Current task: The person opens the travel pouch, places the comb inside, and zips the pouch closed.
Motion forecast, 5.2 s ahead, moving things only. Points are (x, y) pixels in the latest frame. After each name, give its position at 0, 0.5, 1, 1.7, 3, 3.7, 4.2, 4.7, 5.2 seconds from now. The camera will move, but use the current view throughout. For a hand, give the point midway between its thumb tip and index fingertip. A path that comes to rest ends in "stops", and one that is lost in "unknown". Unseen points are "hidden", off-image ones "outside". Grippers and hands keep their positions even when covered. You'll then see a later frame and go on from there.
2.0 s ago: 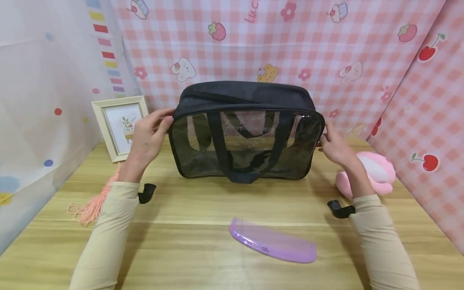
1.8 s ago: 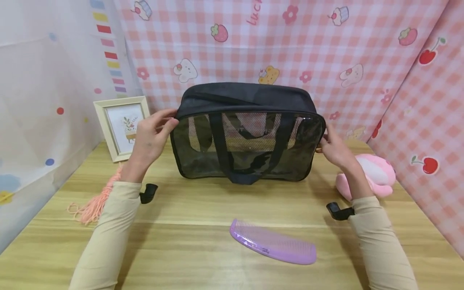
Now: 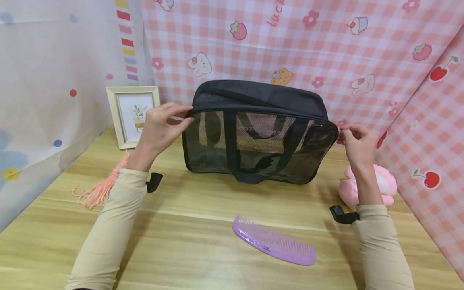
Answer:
right hand: (335, 129) (335, 127) (336, 126) (335, 125) (336, 122) (335, 117) (333, 114) (333, 111) (331, 109)

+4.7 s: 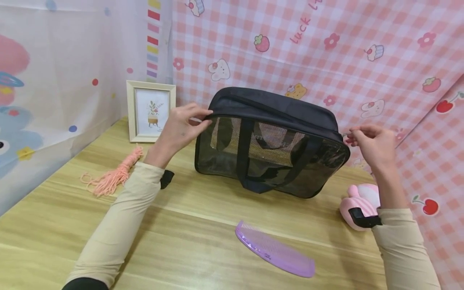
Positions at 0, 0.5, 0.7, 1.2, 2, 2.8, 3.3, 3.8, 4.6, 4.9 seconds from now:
right hand: (344, 130) (343, 128) (343, 127) (343, 125) (340, 123) (337, 118) (336, 115) (334, 115) stops

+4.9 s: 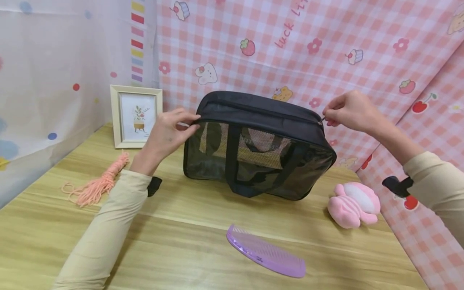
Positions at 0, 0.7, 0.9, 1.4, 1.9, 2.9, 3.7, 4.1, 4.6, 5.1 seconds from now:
right hand: (318, 115) (316, 113) (312, 111) (310, 110) (310, 109) (303, 106) (297, 102) (289, 100) (282, 96) (274, 95)

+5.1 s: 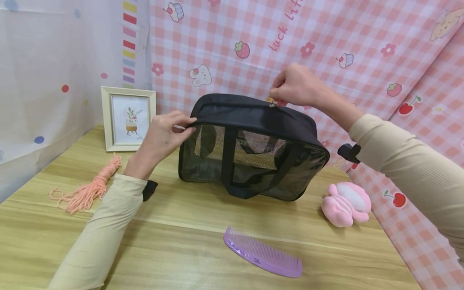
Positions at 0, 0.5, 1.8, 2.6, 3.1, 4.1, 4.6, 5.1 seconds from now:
right hand: (270, 98) (261, 97) (237, 94) (227, 94) (222, 95) (245, 97) (265, 113) (273, 167)

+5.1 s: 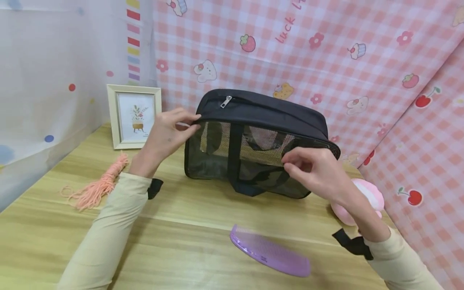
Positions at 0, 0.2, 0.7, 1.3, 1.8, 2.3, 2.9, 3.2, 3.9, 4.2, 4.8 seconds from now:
purple plastic comb: (270, 253) (270, 253) (270, 253) (270, 253) (269, 249) (267, 249) (267, 252) (268, 241) (275, 203) (282, 191) (308, 160)
right hand: (279, 165) (280, 181) (286, 205) (289, 245) (288, 244) (290, 246) (290, 229) (290, 216) (305, 195) (313, 187) (346, 163)

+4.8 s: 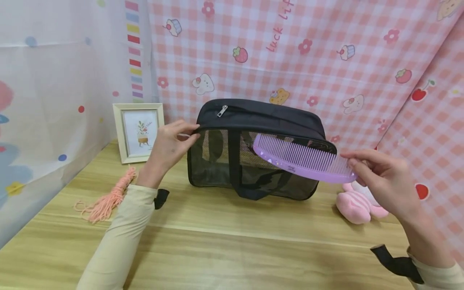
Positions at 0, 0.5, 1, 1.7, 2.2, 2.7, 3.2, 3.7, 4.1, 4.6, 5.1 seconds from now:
purple plastic comb: (303, 160) (319, 138) (325, 125) (330, 117) (322, 115) (311, 114) (304, 118) (296, 122) (291, 127) (290, 129) (289, 131)
right hand: (341, 161) (361, 138) (357, 119) (356, 100) (342, 92) (325, 90) (319, 92) (310, 95) (302, 104) (301, 106) (303, 109)

